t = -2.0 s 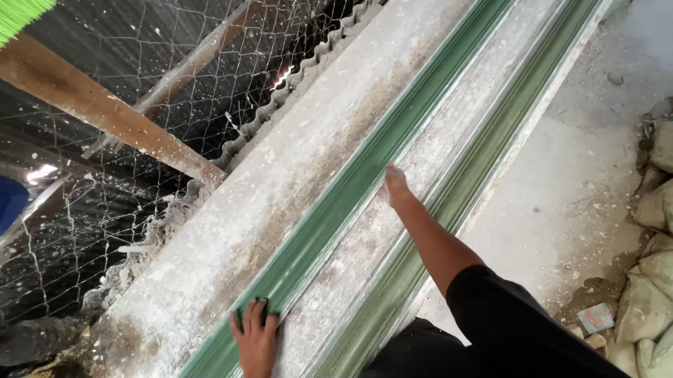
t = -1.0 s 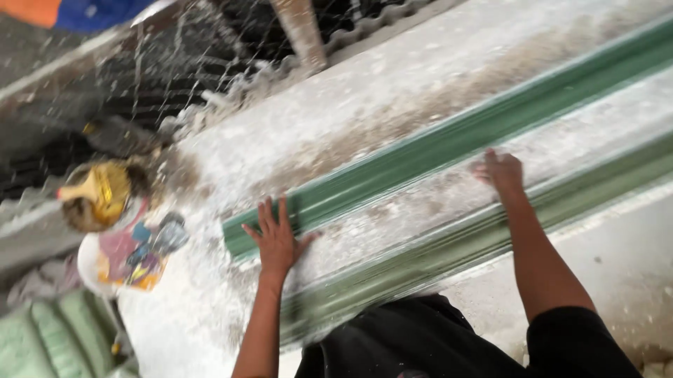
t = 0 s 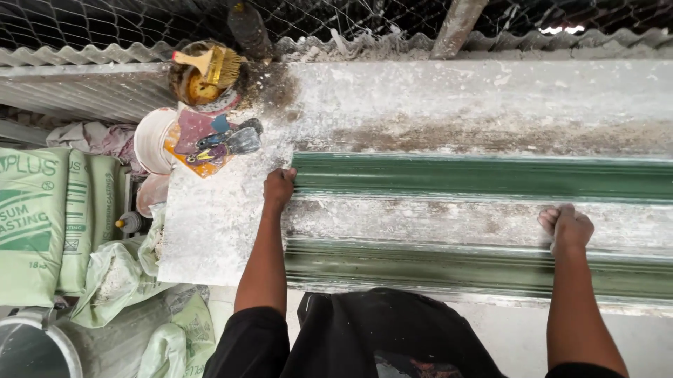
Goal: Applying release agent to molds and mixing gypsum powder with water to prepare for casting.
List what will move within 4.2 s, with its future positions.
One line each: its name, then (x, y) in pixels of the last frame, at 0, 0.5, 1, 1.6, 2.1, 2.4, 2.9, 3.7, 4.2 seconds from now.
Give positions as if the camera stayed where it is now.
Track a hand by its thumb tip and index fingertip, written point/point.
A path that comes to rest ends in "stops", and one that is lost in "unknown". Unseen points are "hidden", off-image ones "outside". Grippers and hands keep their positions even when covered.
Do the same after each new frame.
long dark green cornice mold: (486, 177) (431, 175) stops
wide yellow paintbrush with wooden handle: (208, 64) (208, 64) (208, 64) (208, 64) (208, 64) (208, 64) (208, 64) (208, 64) (230, 68)
left hand: (293, 169)/(288, 178) (305, 167)/(298, 172) (266, 181)/(261, 187) (142, 228)/(125, 217) (178, 242)/(168, 225) (177, 252)/(205, 239) (197, 246)/(189, 219) (177, 141)/(172, 123) (209, 65)/(202, 68)
right hand: (565, 203)/(554, 209) (449, 218)/(442, 220) (312, 236)/(310, 239) (193, 228)/(195, 234) (178, 202)/(172, 199) (159, 268)/(151, 242) (213, 210)/(208, 224) (224, 222)/(231, 209) (234, 195)/(236, 180)

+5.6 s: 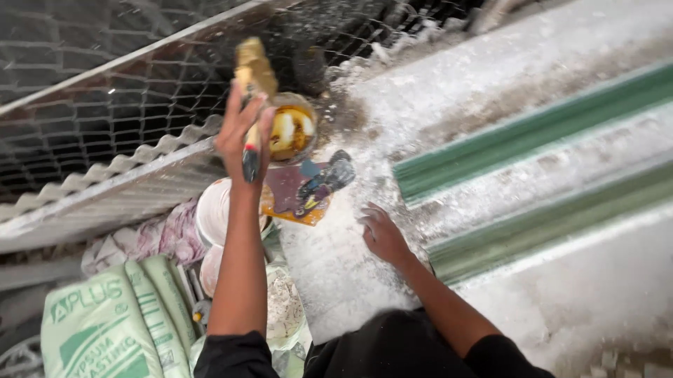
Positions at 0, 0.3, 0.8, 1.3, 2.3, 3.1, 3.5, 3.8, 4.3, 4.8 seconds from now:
wide yellow paintbrush with wooden handle: (252, 97) (299, 128) (614, 259) outside outside outside outside outside outside outside
left hand: (269, 111)/(261, 97) (304, 127)/(298, 114) (589, 263)/(620, 256) outside outside outside outside outside outside outside
right hand: (369, 230)/(363, 217) (444, 272)/(435, 268) (591, 320)/(579, 308) outside outside outside outside outside outside outside

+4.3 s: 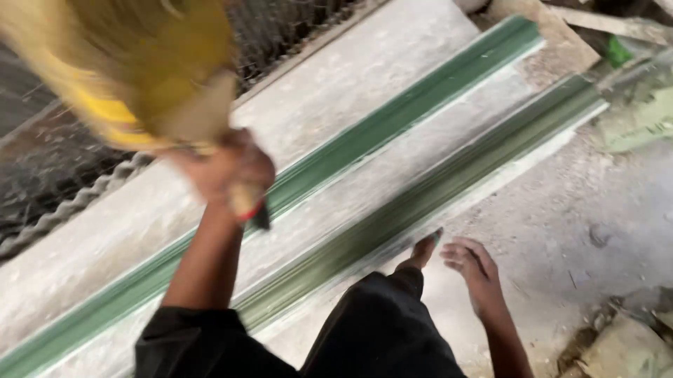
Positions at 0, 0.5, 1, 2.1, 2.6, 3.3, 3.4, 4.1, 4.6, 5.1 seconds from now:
wide yellow paintbrush with wooden handle: (195, 110) (65, 263) outside outside outside outside outside outside (162, 370) (288, 289)
left hand: (296, 92)/(290, 65) (88, 278)/(77, 283) outside outside outside outside outside outside outside/(166, 362) (287, 302)/(290, 282)
right hand: (465, 250)/(454, 241) (373, 329)/(372, 314) outside outside outside outside outside outside outside outside

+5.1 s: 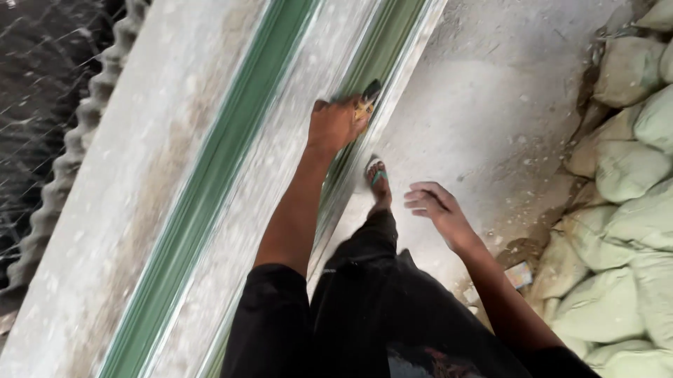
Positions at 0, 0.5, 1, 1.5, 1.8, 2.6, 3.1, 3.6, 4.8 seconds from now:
wide yellow paintbrush with wooden handle: (362, 107) outside outside outside outside outside (309, 145) (242, 311) outside
left hand: (368, 119)/(358, 101) outside outside outside outside outside (315, 144)/(298, 132) (236, 311)/(226, 297) outside
right hand: (422, 193)/(412, 189) (481, 10)/(468, 14) outside outside outside outside (402, 34)/(388, 20) (256, 233)/(247, 234) (325, 281)/(319, 267)

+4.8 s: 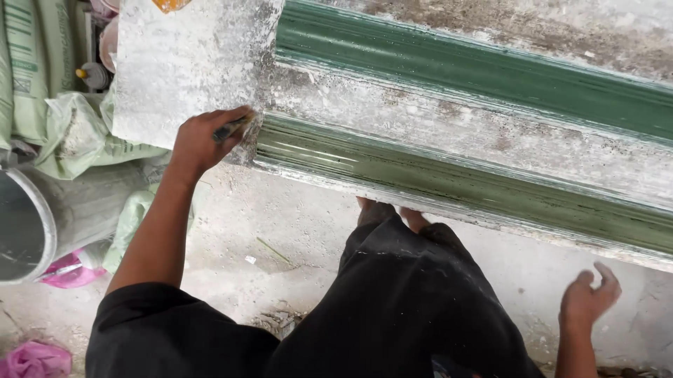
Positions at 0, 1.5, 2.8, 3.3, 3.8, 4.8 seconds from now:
wide yellow paintbrush with wooden handle: (238, 126) outside outside outside outside (450, 313)
left hand: (245, 130)/(248, 109) outside outside outside outside (439, 316)/(443, 295)
right hand: (585, 274)/(596, 264) outside outside outside outside (540, 182)/(523, 183)

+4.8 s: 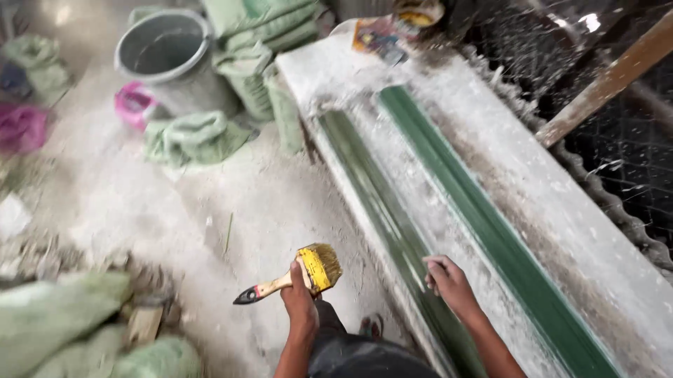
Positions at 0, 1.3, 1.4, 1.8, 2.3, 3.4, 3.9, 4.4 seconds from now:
wide yellow paintbrush with wooden handle: (300, 275) (382, 87) (379, 81) (394, 114) (470, 212) outside outside outside
left hand: (294, 262)/(309, 263) (373, 85)/(393, 84) (373, 81)/(389, 80) (394, 114)/(403, 119) (462, 210)/(472, 215) outside outside outside
right hand: (432, 262)/(423, 260) (444, 271)/(484, 311) (444, 270)/(487, 310) (449, 260)/(492, 303) (444, 259)/(486, 299) outside outside outside

